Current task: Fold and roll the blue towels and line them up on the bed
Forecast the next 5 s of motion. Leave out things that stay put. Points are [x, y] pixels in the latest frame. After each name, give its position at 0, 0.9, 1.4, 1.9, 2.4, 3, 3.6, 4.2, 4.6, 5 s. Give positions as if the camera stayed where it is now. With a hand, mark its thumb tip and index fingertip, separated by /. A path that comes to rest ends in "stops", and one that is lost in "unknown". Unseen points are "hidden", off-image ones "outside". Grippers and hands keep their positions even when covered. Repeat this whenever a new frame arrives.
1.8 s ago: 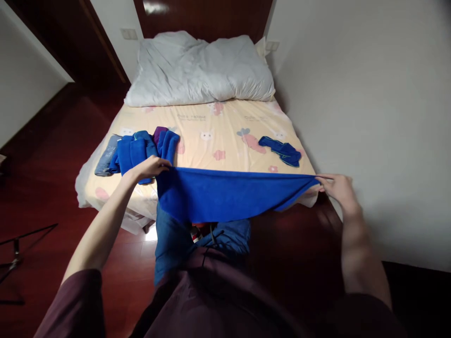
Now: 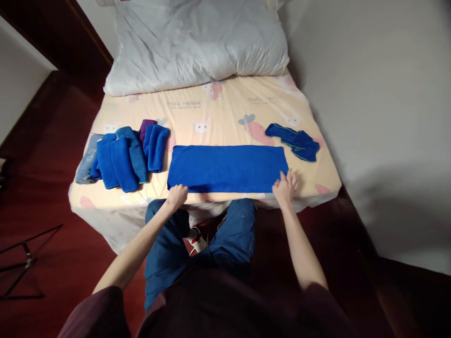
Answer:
left hand: [184, 191]/[186, 192] [208, 179]/[207, 168] [184, 178]/[176, 168] [183, 178]/[176, 169] [184, 178]/[176, 170] [222, 164]/[224, 155] [185, 154]/[185, 146] [188, 177]/[185, 168] stops
right hand: [277, 181]/[280, 171] [225, 176]/[226, 166] [279, 175]/[285, 168] [250, 174]/[257, 167] [218, 179]/[222, 171] [218, 181]/[223, 172] [218, 181]/[222, 172] [217, 179]/[222, 171] [212, 176]/[217, 167] [236, 160]/[235, 152]

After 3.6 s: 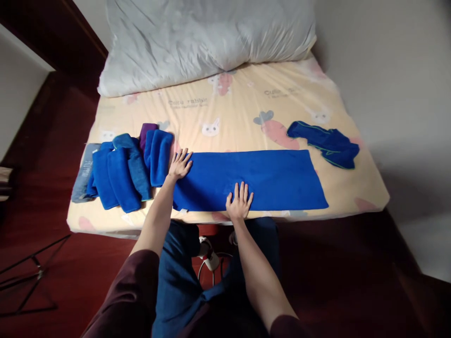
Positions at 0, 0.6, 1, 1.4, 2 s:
left hand: [191, 162]/[191, 152] [197, 191]/[193, 179] stops
right hand: [232, 194]/[237, 183] [231, 192]/[236, 181] [225, 188]/[230, 177] [252, 168]/[251, 158] [291, 156]/[295, 146]

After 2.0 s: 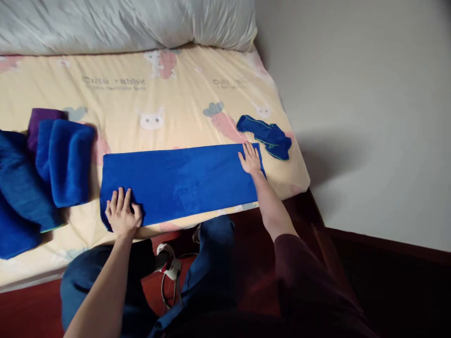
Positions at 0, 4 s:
blue microfiber towel: [185, 183] [198, 202]
left hand: [137, 205]/[130, 189] [179, 272]/[179, 277]
right hand: [241, 153]/[244, 143] [198, 211]/[195, 214]

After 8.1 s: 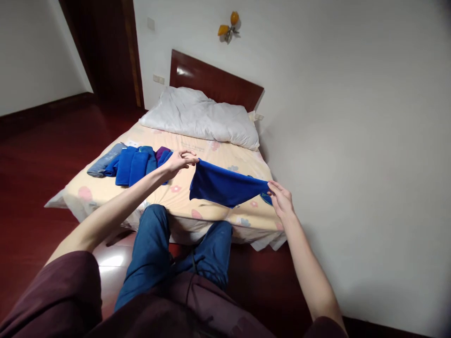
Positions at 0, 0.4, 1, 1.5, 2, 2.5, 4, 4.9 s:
blue microfiber towel: [227, 185] [216, 195] [219, 163] [206, 190] [206, 192] [205, 196] stops
left hand: [201, 163]/[195, 156] [196, 162]/[189, 159] [192, 155]/[189, 153] [187, 202]/[184, 197] [180, 206]/[179, 200] [180, 210]/[179, 204] [215, 223]/[219, 223] [198, 180]/[196, 175]
right hand: [267, 184]/[269, 181] [254, 178]/[256, 178] [244, 172]/[245, 172] [221, 210]/[224, 212] [223, 214]/[227, 216] [221, 220]/[224, 220] [221, 184]/[221, 183] [212, 186]/[213, 181]

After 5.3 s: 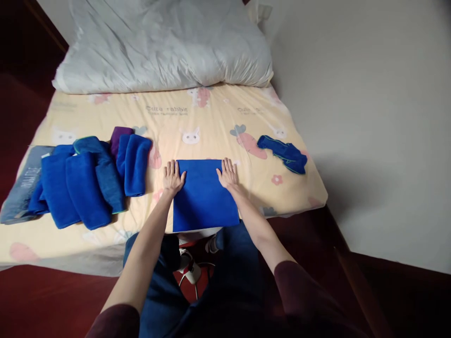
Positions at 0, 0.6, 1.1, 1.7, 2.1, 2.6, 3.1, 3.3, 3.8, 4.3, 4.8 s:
left hand: [186, 172]/[176, 162] [174, 232]/[176, 215] [176, 236]/[184, 222] [173, 230]/[184, 217] [175, 223]/[178, 216] [176, 217]/[176, 219] [175, 216]/[176, 216] [175, 215]/[176, 216] [176, 220]/[171, 210] [181, 231]/[186, 213] [176, 224]/[186, 212]
right hand: [218, 169]/[222, 160] [244, 223]/[242, 211] [234, 224]/[227, 214] [237, 220]/[228, 211] [239, 215]/[236, 208] [239, 211]/[237, 207] [240, 210]/[238, 206] [239, 209]/[238, 206] [248, 210]/[244, 205] [232, 223]/[229, 210] [237, 216]/[232, 204]

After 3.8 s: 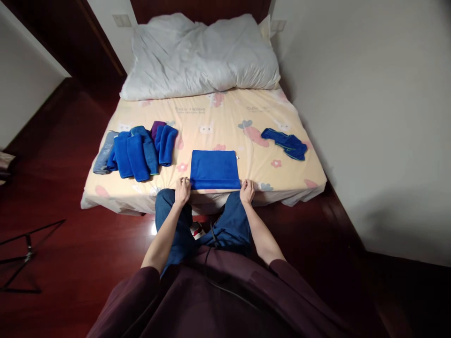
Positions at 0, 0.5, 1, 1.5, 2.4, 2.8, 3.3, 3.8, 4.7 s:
left hand: [191, 182]/[188, 176] [194, 192]/[198, 180] [191, 187]/[198, 180] [190, 182]/[193, 176] [188, 177]/[189, 180] [188, 178]/[189, 180] [188, 178]/[188, 173] [191, 183]/[197, 172] [190, 175]/[192, 173]
right hand: [246, 181]/[244, 179] [233, 190]/[231, 181] [237, 186]/[234, 178] [242, 185]/[238, 178] [241, 179]/[239, 181] [240, 179]/[239, 183] [239, 180]/[238, 174] [236, 183]/[235, 172] [239, 177]/[238, 174]

